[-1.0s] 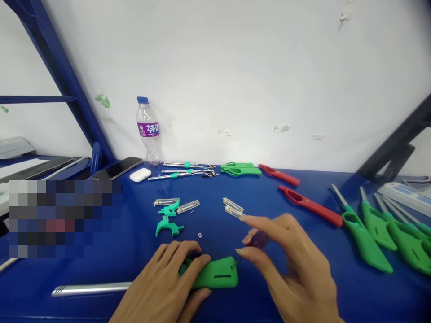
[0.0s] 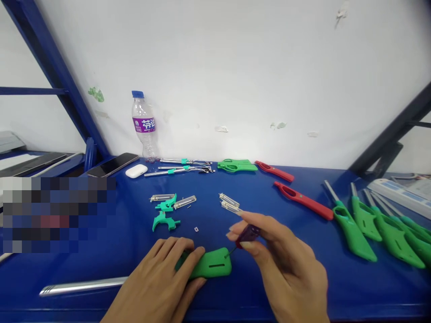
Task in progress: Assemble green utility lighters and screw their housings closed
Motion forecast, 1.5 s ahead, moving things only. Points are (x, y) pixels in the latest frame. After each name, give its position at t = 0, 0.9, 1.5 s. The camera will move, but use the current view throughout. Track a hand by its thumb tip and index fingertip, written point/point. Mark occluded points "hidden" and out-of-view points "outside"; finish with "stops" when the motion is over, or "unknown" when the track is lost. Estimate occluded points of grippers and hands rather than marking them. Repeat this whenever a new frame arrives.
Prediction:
red and clear screwdriver: (241, 241) (256, 239) (265, 230)
right hand: (248, 238)/(240, 218) (251, 238)/(248, 225) (264, 229)/(261, 230)

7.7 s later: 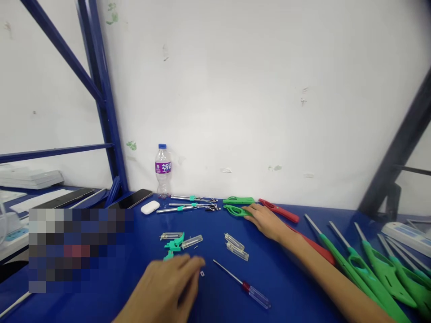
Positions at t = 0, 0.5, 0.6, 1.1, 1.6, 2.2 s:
green housing base half: (242, 214) (215, 246) (202, 286) (191, 313) (190, 316) (190, 316)
green housing cover half: (242, 211) (215, 243) (201, 284) (195, 307) (229, 221) (243, 221)
right hand: (243, 220)/(241, 210) (220, 250)/(211, 239) (210, 290)/(199, 272) outside/(189, 297) (227, 227)/(225, 219) (243, 223)/(244, 217)

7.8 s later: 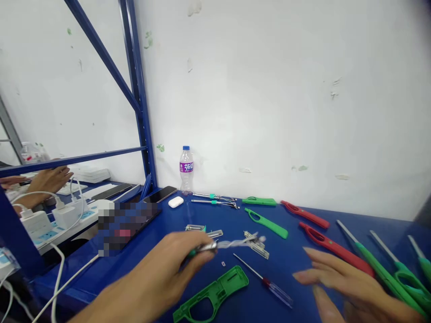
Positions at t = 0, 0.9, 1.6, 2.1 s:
green housing base half: (214, 295) hidden (224, 292) (219, 294)
metal nozzle tube with wires: (205, 248) (182, 283) (188, 278) (190, 281)
left hand: (210, 254)/(212, 256) (185, 285)/(198, 271) (187, 279)/(199, 272) (188, 284)/(202, 276)

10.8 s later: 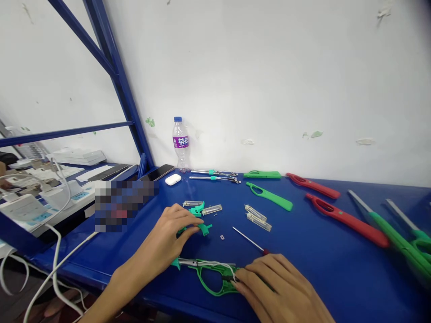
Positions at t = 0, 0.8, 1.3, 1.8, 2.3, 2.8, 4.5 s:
metal nozzle tube with wires: (185, 262) (187, 260) (187, 258) (189, 253) (190, 254) (189, 255) (186, 255)
teal plastic trigger: (202, 229) (222, 276) stops
left hand: (196, 225)/(205, 224) (208, 262)/(222, 266) (200, 261)/(222, 268) (202, 256)/(221, 264) (198, 257)/(223, 265) (213, 271)/(226, 265) (211, 273)/(222, 274)
right hand: (245, 279)/(236, 281) (243, 283)/(237, 287) (238, 280)/(243, 296) (239, 278)/(239, 289) (239, 276)/(237, 285) (243, 276)/(241, 292) unknown

